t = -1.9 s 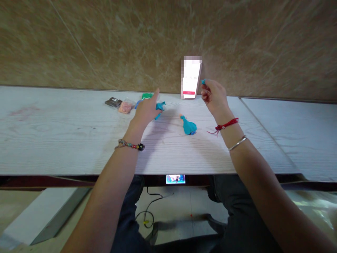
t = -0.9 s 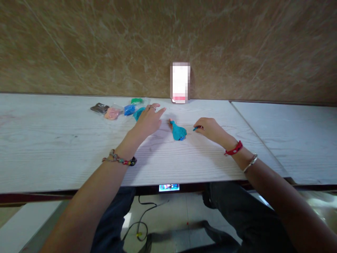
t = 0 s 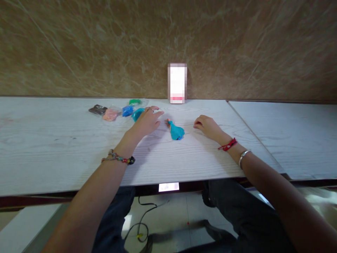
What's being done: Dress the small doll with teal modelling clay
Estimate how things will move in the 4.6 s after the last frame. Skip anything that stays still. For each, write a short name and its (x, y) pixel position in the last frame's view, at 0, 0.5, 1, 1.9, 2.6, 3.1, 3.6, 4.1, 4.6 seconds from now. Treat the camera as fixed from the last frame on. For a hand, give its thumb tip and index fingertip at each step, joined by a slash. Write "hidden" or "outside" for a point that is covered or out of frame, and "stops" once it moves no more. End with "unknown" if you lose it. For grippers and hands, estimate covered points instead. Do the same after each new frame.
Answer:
right hand: (195, 125)/(193, 125) (194, 126)/(191, 126) (198, 126)/(193, 126) (194, 128)/(191, 122) (199, 136)/(193, 128) (194, 125)/(191, 126) (197, 126)/(195, 126) (197, 128)/(194, 127) (192, 127)/(190, 127)

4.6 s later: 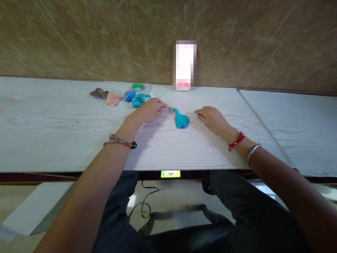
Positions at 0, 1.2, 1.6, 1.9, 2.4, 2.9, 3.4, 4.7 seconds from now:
right hand: (198, 116)/(195, 116) (202, 123)/(197, 119) (198, 117)/(196, 118) (200, 119)/(197, 120) (199, 114)/(194, 113) (204, 115)/(199, 114) (204, 114)/(201, 115) (200, 114)/(199, 115)

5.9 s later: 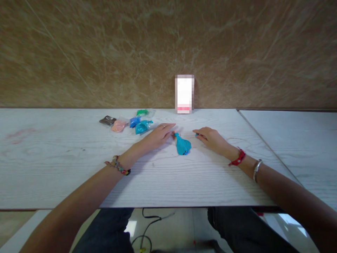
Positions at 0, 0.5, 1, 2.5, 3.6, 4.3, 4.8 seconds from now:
small doll in teal clay dress: (182, 145) (182, 145) (182, 144) (190, 140) (190, 141) (190, 142) (188, 137)
left hand: (171, 133)/(175, 126) (171, 133)/(178, 126) (174, 132)/(177, 125) (187, 149)/(190, 131) (187, 149)/(190, 130) (187, 149)/(190, 128) (188, 147)/(187, 128)
right hand: (197, 136)/(192, 133) (194, 139)/(193, 138) (193, 139)/(189, 136) (192, 142)/(190, 139) (190, 146)/(186, 141) (189, 147)/(185, 138) (191, 144)/(191, 144)

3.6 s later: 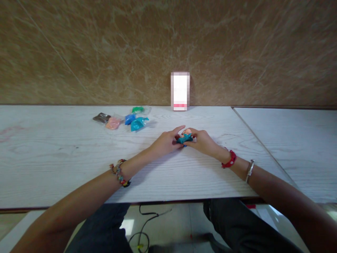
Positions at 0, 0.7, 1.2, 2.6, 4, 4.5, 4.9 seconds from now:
small doll in teal clay dress: (185, 138) (185, 138) (184, 133) (176, 138) (187, 154) stops
left hand: (183, 145)/(186, 127) (182, 146)/(185, 125) (183, 143)/(182, 125) (178, 134)/(176, 118) (179, 156)/(180, 152) (179, 160)/(185, 149) (180, 154)/(186, 146)
right hand: (185, 143)/(182, 138) (184, 143)/(180, 135) (186, 140)/(187, 140) (185, 139)/(184, 133) (202, 165)/(188, 158) (200, 156)/(192, 152) (190, 141)/(187, 140)

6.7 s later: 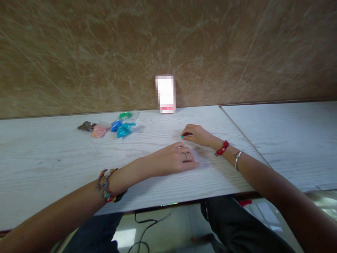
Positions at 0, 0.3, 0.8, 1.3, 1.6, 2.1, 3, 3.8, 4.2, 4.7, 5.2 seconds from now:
small doll in teal clay dress: (184, 147) (190, 143) (165, 149) (167, 148) (165, 144) stops
small piece of teal clay: (182, 136) (183, 136) (185, 135) (182, 138) (182, 136) hidden hidden (181, 152) (179, 151) stops
left hand: (191, 165)/(198, 168) (182, 128)/(189, 117) (150, 134)/(155, 131) (158, 158)/(162, 153) (154, 148)/(160, 143) (153, 145)/(157, 138) (145, 135)/(149, 129) (145, 133)/(148, 129) (145, 136)/(149, 131) (146, 136)/(150, 132) (151, 142)/(154, 139)
right hand: (183, 138)/(181, 138) (185, 136)/(183, 137) (186, 136)/(182, 135) (182, 138)/(181, 138) (182, 138)/(180, 138) (176, 151)/(175, 149) (173, 160)/(172, 161) (179, 155)/(179, 157) (180, 154)/(179, 155) (178, 152)/(176, 154) (179, 156)/(179, 156)

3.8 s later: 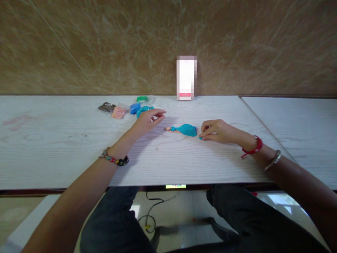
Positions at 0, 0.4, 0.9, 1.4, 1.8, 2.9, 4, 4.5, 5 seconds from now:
small piece of teal clay: (201, 138) (199, 137) (197, 136) (197, 138) (198, 143) (195, 142) hidden hidden (192, 143)
left hand: (164, 117)/(166, 113) (164, 119)/(167, 115) (165, 120)/(168, 117) (170, 126)/(172, 124) (168, 123)/(170, 122) (170, 128)/(171, 128) stops
right hand: (199, 140)/(197, 143) (200, 140)/(197, 141) (198, 137)/(195, 139) (198, 141)/(197, 142) (197, 143)/(195, 144) (194, 143)/(192, 143) (192, 143)/(192, 144) (193, 145)/(191, 146) (195, 145)/(192, 145)

